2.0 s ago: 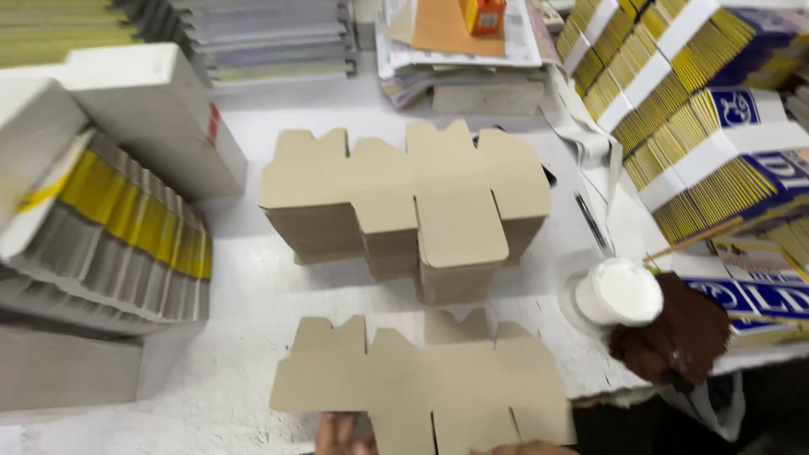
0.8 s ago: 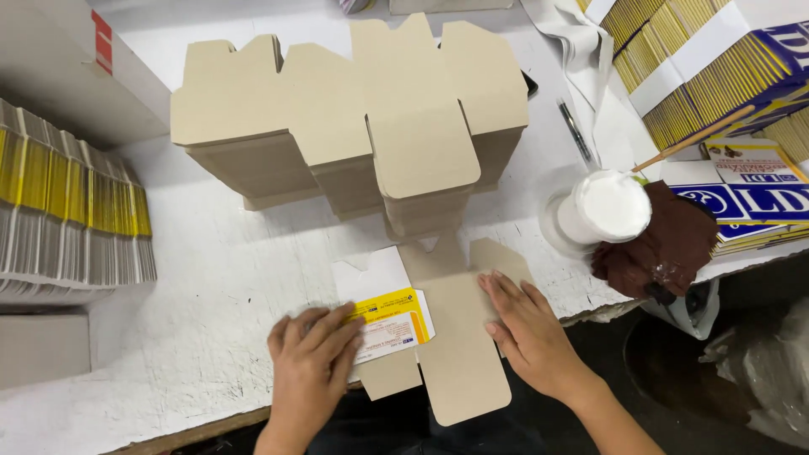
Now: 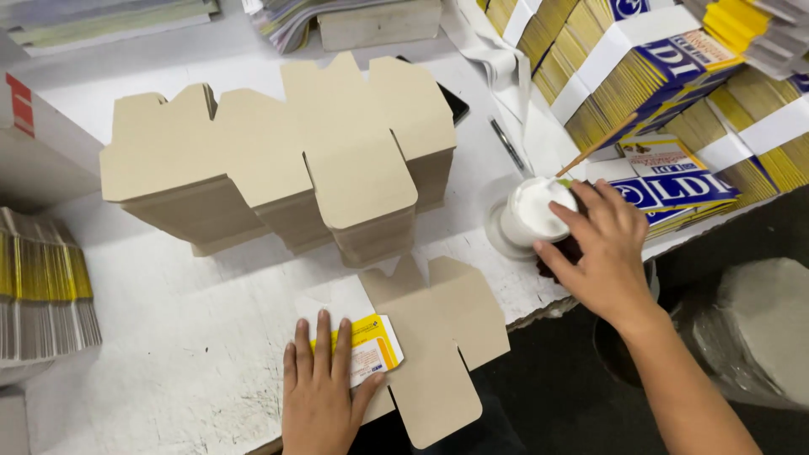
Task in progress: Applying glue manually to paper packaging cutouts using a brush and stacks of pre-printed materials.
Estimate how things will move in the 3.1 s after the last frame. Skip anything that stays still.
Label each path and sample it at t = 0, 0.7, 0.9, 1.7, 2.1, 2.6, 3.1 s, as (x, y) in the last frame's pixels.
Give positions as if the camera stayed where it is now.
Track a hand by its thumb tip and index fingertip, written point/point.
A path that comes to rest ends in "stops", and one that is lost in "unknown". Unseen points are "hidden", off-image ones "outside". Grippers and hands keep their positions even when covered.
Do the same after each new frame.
right hand: (539, 248)/(556, 208) (536, 252)/(550, 211) (532, 246)/(551, 202) (537, 281)/(523, 268) (413, 331)/(393, 317) (430, 357)/(402, 346) (459, 337)/(458, 280)

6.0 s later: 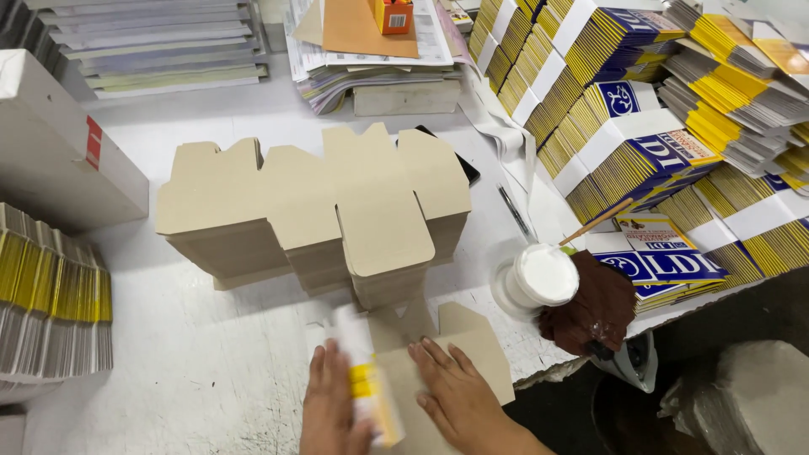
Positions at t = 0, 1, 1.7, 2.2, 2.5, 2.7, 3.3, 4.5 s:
left hand: (376, 443)/(350, 390) (368, 404)/(346, 359) (385, 416)/(343, 356) (381, 415)/(341, 358) (387, 411)/(350, 354) stops
right hand: (421, 397)/(418, 346) (573, 329)/(596, 279) (535, 306)/(557, 265) (545, 301)/(568, 260) (552, 334)/(536, 318) (455, 368)/(437, 350) (416, 366)/(399, 357) (481, 346)/(487, 288)

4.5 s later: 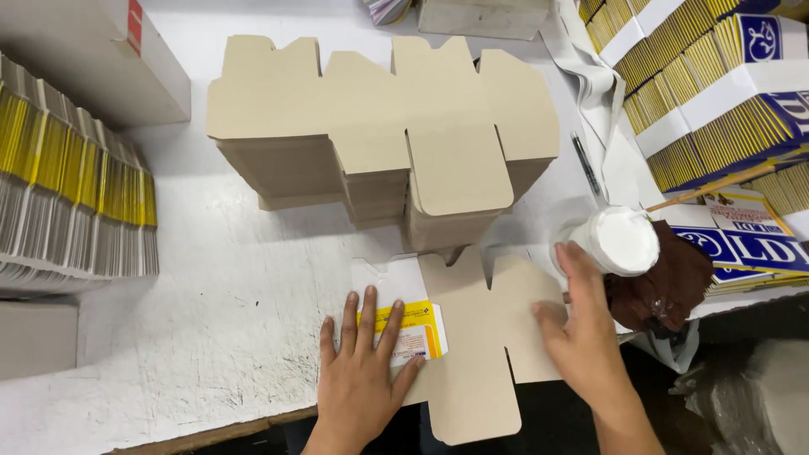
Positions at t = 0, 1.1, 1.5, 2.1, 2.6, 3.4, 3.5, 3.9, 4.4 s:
die-cut carton blank, beige with yellow print: (440, 332) (428, 332) (427, 337) (406, 293) hidden hidden hidden hidden hidden
die-cut carton blank, beige with yellow print: (392, 111) (392, 111) (392, 111) (419, 375) (424, 344) (446, 331) (446, 337) (446, 338) (442, 331)
left hand: (418, 358)/(395, 302) (448, 359)/(433, 305) (453, 367)/(440, 309) (439, 350)/(415, 297) (360, 348)/(363, 322) (413, 344)/(399, 297) (424, 353)/(400, 296) (432, 366)/(392, 296) (433, 361)/(404, 297)
right hand: (533, 310)/(553, 250) (453, 331)/(458, 280) (491, 225)/(505, 157) outside/(476, 436) (457, 330)/(460, 282) (605, 283)/(625, 252) (604, 280)/(626, 249) (647, 288)/(638, 258) (471, 333)/(450, 307)

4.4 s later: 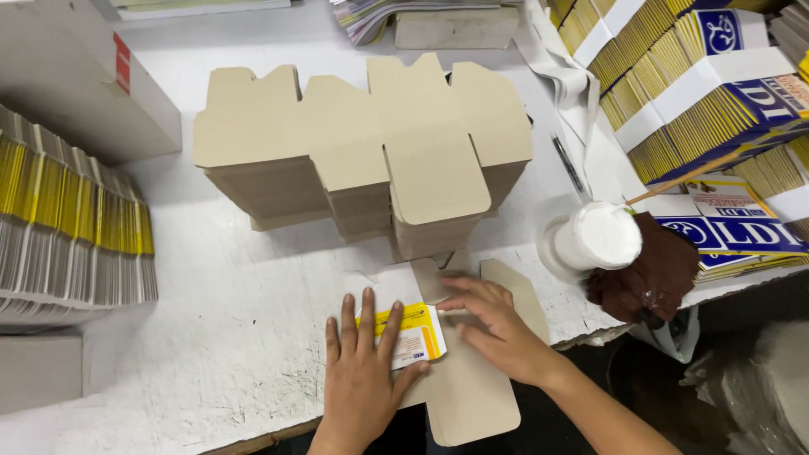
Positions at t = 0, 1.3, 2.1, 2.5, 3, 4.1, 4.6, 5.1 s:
die-cut carton blank, beige with yellow print: (436, 334) (431, 334) (426, 340) (423, 341) (405, 299) hidden hidden hidden
die-cut carton blank, beige with yellow print: (370, 130) (370, 130) (370, 130) (366, 132) (429, 369) (435, 336) stops
left hand: (427, 363)/(395, 302) (427, 361)/(394, 303) (457, 374)/(438, 316) (454, 373)/(434, 317) (433, 352)/(408, 311) (419, 365)/(391, 305) stops
right hand: (464, 334)/(442, 309) (485, 349)/(483, 284) (455, 339)/(465, 280) (441, 223)/(425, 118) (512, 451)/(476, 424) (458, 330)/(433, 313) (480, 380)/(446, 363) (471, 350)/(485, 279)

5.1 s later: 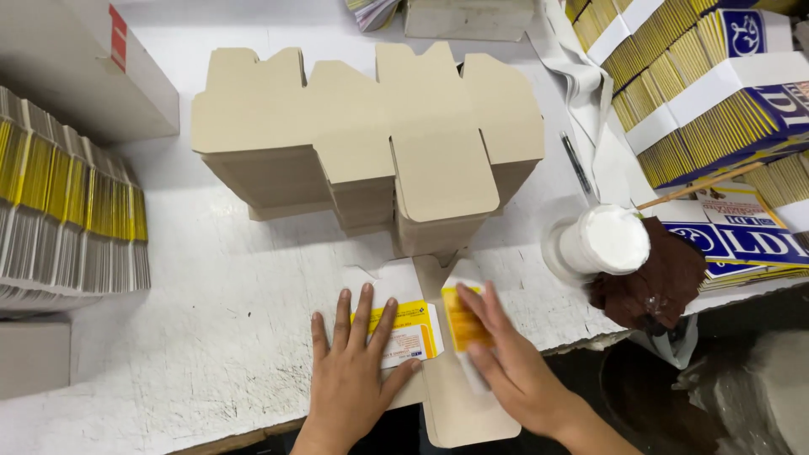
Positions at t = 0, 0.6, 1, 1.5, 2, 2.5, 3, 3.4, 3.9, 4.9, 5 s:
die-cut carton blank, beige with yellow print: (377, 121) (377, 121) (377, 121) (377, 121) (377, 121) (377, 121) (377, 121) (381, 123) (402, 285) (442, 335) (441, 334)
left hand: (418, 361)/(390, 300) (446, 387)/(408, 332) (422, 340)/(427, 311) (404, 320)/(433, 295) (397, 316)/(429, 297) (467, 355)/(445, 312) (450, 365)/(442, 316) (450, 371)/(442, 320) (453, 371)/(440, 318) (406, 353)/(397, 304) (401, 353)/(395, 303)
right hand: (475, 353)/(493, 281) (449, 342)/(454, 291) (449, 350)/(458, 304) (451, 340)/(459, 290) (449, 340)/(461, 293) (451, 341)/(461, 292) (469, 318)/(481, 248) (474, 205)/(462, 103) (510, 447)/(503, 429) (484, 344)/(500, 281) (538, 321)/(564, 267)

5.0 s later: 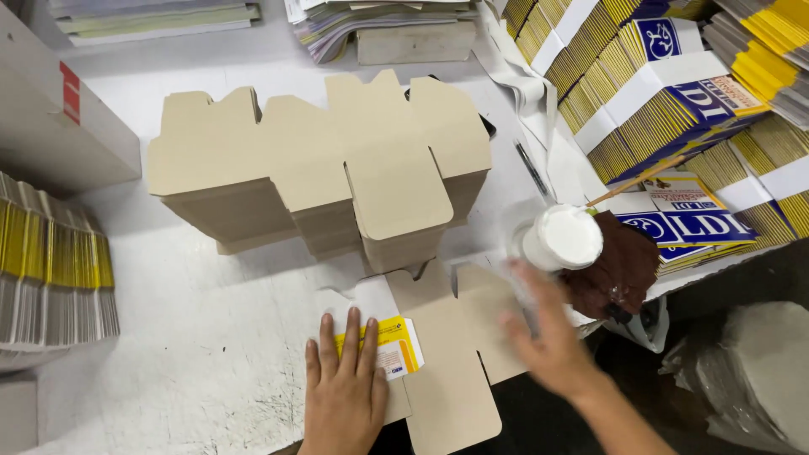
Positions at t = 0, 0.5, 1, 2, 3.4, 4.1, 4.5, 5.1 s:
die-cut carton blank, beige with yellow print: (416, 346) (417, 348) (419, 354) (415, 347) (394, 350) (400, 350) (375, 324) (347, 294)
die-cut carton blank, beige with yellow print: (331, 149) (331, 149) (331, 149) (331, 149) (331, 149) (327, 152) (393, 371) (391, 365)
left hand: (380, 370)/(368, 321) (379, 372)/(363, 321) (403, 390)/(365, 327) (408, 377)/(371, 321) (437, 385)/(411, 328) (437, 386)/(414, 332) (434, 388)/(411, 343) (405, 388)/(402, 359)
right hand: (505, 321)/(521, 267) (558, 273)/(581, 233) (570, 285)/(596, 237) (433, 334)/(414, 321) (433, 356)/(428, 302) (410, 232)/(375, 154) (482, 443)/(460, 401) (439, 352)/(434, 302)

